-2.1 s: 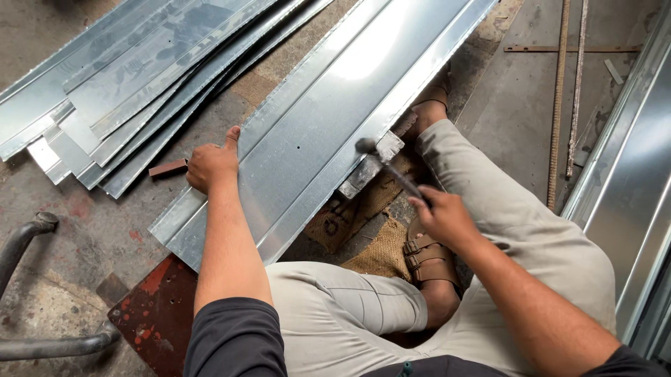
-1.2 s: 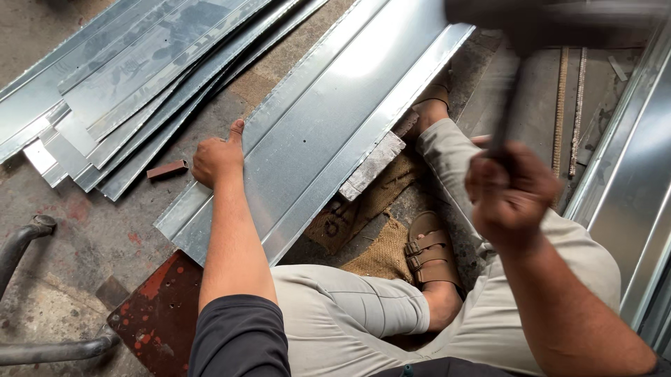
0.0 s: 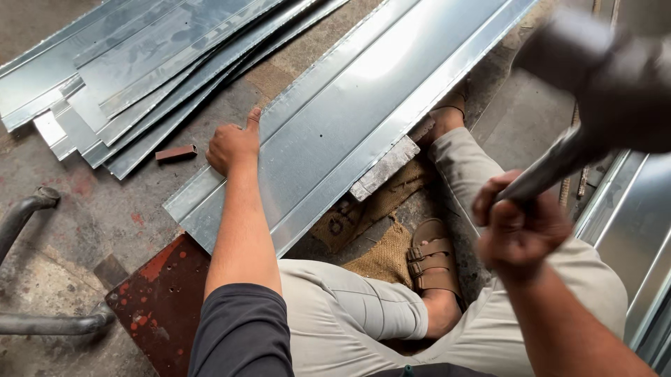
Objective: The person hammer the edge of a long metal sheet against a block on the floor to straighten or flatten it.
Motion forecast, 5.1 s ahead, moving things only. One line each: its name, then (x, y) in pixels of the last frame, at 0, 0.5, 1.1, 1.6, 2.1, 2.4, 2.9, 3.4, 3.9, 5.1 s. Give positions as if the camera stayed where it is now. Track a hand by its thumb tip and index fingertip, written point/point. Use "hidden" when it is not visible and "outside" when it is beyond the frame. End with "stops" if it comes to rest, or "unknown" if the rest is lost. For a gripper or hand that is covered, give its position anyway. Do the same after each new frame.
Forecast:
claw hammer: (571, 147) (401, 177) (521, 125) (413, 147) (405, 164) (597, 103) (495, 97) (427, 132) (413, 157) (410, 154)
long galvanized metal sheet: (349, 111) (356, 110) (353, 98) (353, 97) (354, 98) (354, 94) (359, 91) (358, 91) (362, 92) (364, 89)
left hand: (261, 108)/(244, 137) (253, 127)/(235, 136) (231, 129)/(209, 162) (226, 128)/(209, 160) (225, 128)/(210, 159) (226, 128)/(212, 160) (228, 124)/(213, 156) (229, 124)/(216, 155) (234, 122)/(221, 153) (235, 117)/(221, 146)
right hand: (484, 202)/(478, 190) (416, 208)/(419, 206) (503, 191)/(485, 196) (424, 180)/(429, 185) (418, 188)/(423, 190) (517, 182)/(501, 181) (492, 172)/(474, 181) (444, 177)/(439, 187) (424, 189)/(428, 194) (427, 192)/(427, 190)

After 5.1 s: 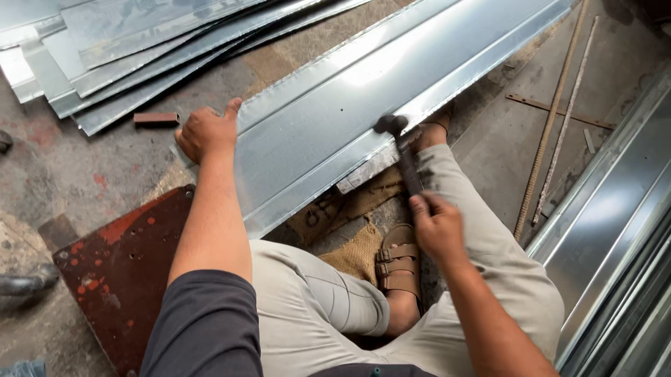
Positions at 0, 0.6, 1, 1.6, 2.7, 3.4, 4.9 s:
claw hammer: (406, 160) (418, 156) (437, 166) (427, 173) (514, 176) (399, 189) (593, 163)
long galvanized metal sheet: (369, 95) (372, 95) (376, 93) (379, 91) (386, 89) (388, 91) (387, 85)
left hand: (241, 99)/(221, 125) (244, 98)/(226, 128) (248, 97)/(232, 126) (253, 95)/(237, 122) (259, 92)/(245, 121) stops
right hand: (417, 196)/(417, 196) (429, 195)/(431, 196) (435, 203)/(437, 197) (432, 202)/(432, 199) (466, 218)/(456, 207) (418, 215)/(421, 214) (503, 223)/(485, 213)

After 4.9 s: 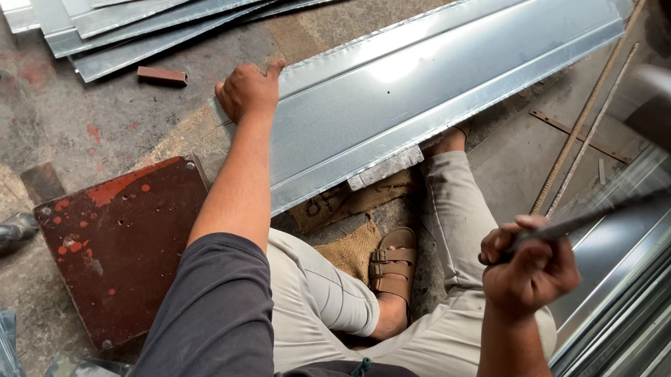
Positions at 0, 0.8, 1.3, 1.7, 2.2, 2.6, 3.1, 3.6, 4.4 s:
claw hammer: (619, 204) (396, 195) (433, 199) (572, 199) (443, 204) (426, 194) (389, 213) (392, 195) (420, 189)
left hand: (285, 63)/(265, 91) (289, 62)/(267, 91) (290, 62)/(270, 92) (288, 61)/(268, 92) (289, 61)/(269, 92) (290, 60)/(269, 91) (290, 62)/(268, 87) (289, 69)/(265, 95) (280, 74)/(252, 92)
right hand: (516, 247)/(498, 233) (409, 226)/(412, 223) (423, 234)/(425, 225) (498, 252)/(480, 234) (430, 239)/(425, 233) (426, 235)/(418, 231) (397, 240)/(399, 234) (409, 231)/(413, 227) (426, 223)/(429, 219)

